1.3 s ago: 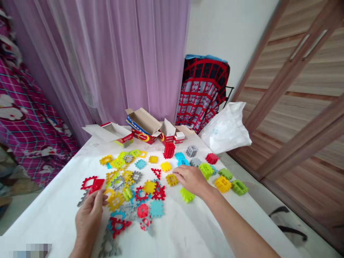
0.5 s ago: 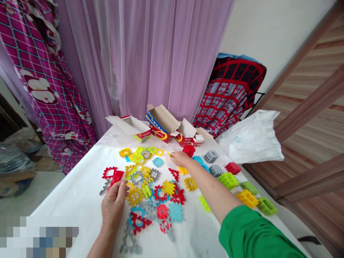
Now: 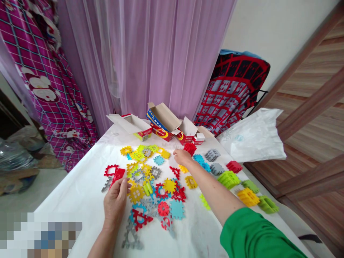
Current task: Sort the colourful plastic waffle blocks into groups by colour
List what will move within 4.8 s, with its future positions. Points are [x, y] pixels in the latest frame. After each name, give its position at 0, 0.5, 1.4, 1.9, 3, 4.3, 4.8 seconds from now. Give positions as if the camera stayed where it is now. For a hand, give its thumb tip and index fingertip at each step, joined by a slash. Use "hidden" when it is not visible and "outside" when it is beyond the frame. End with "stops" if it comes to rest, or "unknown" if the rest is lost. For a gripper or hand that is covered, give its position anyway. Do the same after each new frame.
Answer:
yellow square waffle block: [166, 154] [164, 154] [185, 196] [191, 202] [197, 207] [198, 203] hidden
yellow square waffle block: [170, 186] [170, 186] [170, 186] [171, 185] [168, 197] [208, 198] [201, 203]
left hand: [127, 180]/[128, 181] [127, 180]/[129, 181] [159, 192]/[158, 184] [173, 192]/[172, 185] [160, 202]/[161, 192] [175, 203]/[172, 196] [157, 211]/[156, 200]
right hand: [176, 158]/[172, 154] [164, 159]/[166, 152] [189, 207]/[187, 194] [194, 212]/[194, 204] [200, 220]/[197, 221] [202, 207]/[196, 188] [199, 209]/[193, 193]

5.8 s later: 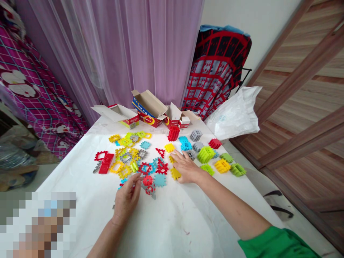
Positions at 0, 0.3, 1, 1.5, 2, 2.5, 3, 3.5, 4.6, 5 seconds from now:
light blue square waffle block: [160, 180] [160, 180] [160, 180] [160, 180] [154, 178] [155, 180] [162, 146] [159, 142] hidden hidden
light blue toothed waffle block: [154, 165] [154, 165] [154, 158] stops
left hand: [139, 182]/[140, 175] [139, 182]/[140, 175] [133, 179]/[134, 174] [131, 179]/[133, 173] [129, 177]/[129, 171] [129, 177]/[130, 171] [125, 173]/[125, 167] [124, 172]/[123, 167] stops
right hand: [179, 180]/[175, 170] [177, 180]/[173, 169] [164, 170]/[160, 171] [163, 173]/[159, 175] [153, 187]/[156, 177] [156, 188]/[156, 176] [164, 152]/[164, 145] [161, 143]/[160, 141] [153, 150]/[143, 147] [151, 153]/[147, 146]

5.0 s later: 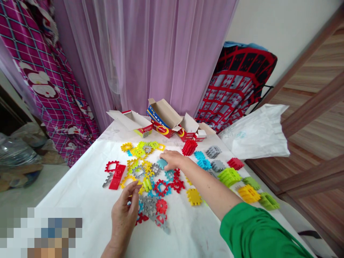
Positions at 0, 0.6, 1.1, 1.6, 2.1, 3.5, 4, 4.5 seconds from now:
light blue square waffle block: [162, 163] [174, 153] stops
left hand: [138, 190]/[137, 183] [139, 191]/[138, 184] [140, 191]/[138, 185] [140, 191]/[138, 184] [140, 191]/[138, 184] [138, 186]/[137, 180] [124, 179]/[122, 173] [122, 178]/[120, 173]
right hand: [166, 168]/[161, 159] [177, 159]/[175, 150] [177, 160]/[173, 152] [174, 158]/[171, 148] [173, 158]/[172, 149] [175, 176]/[168, 172] [172, 172]/[168, 169] [178, 168]/[174, 168]

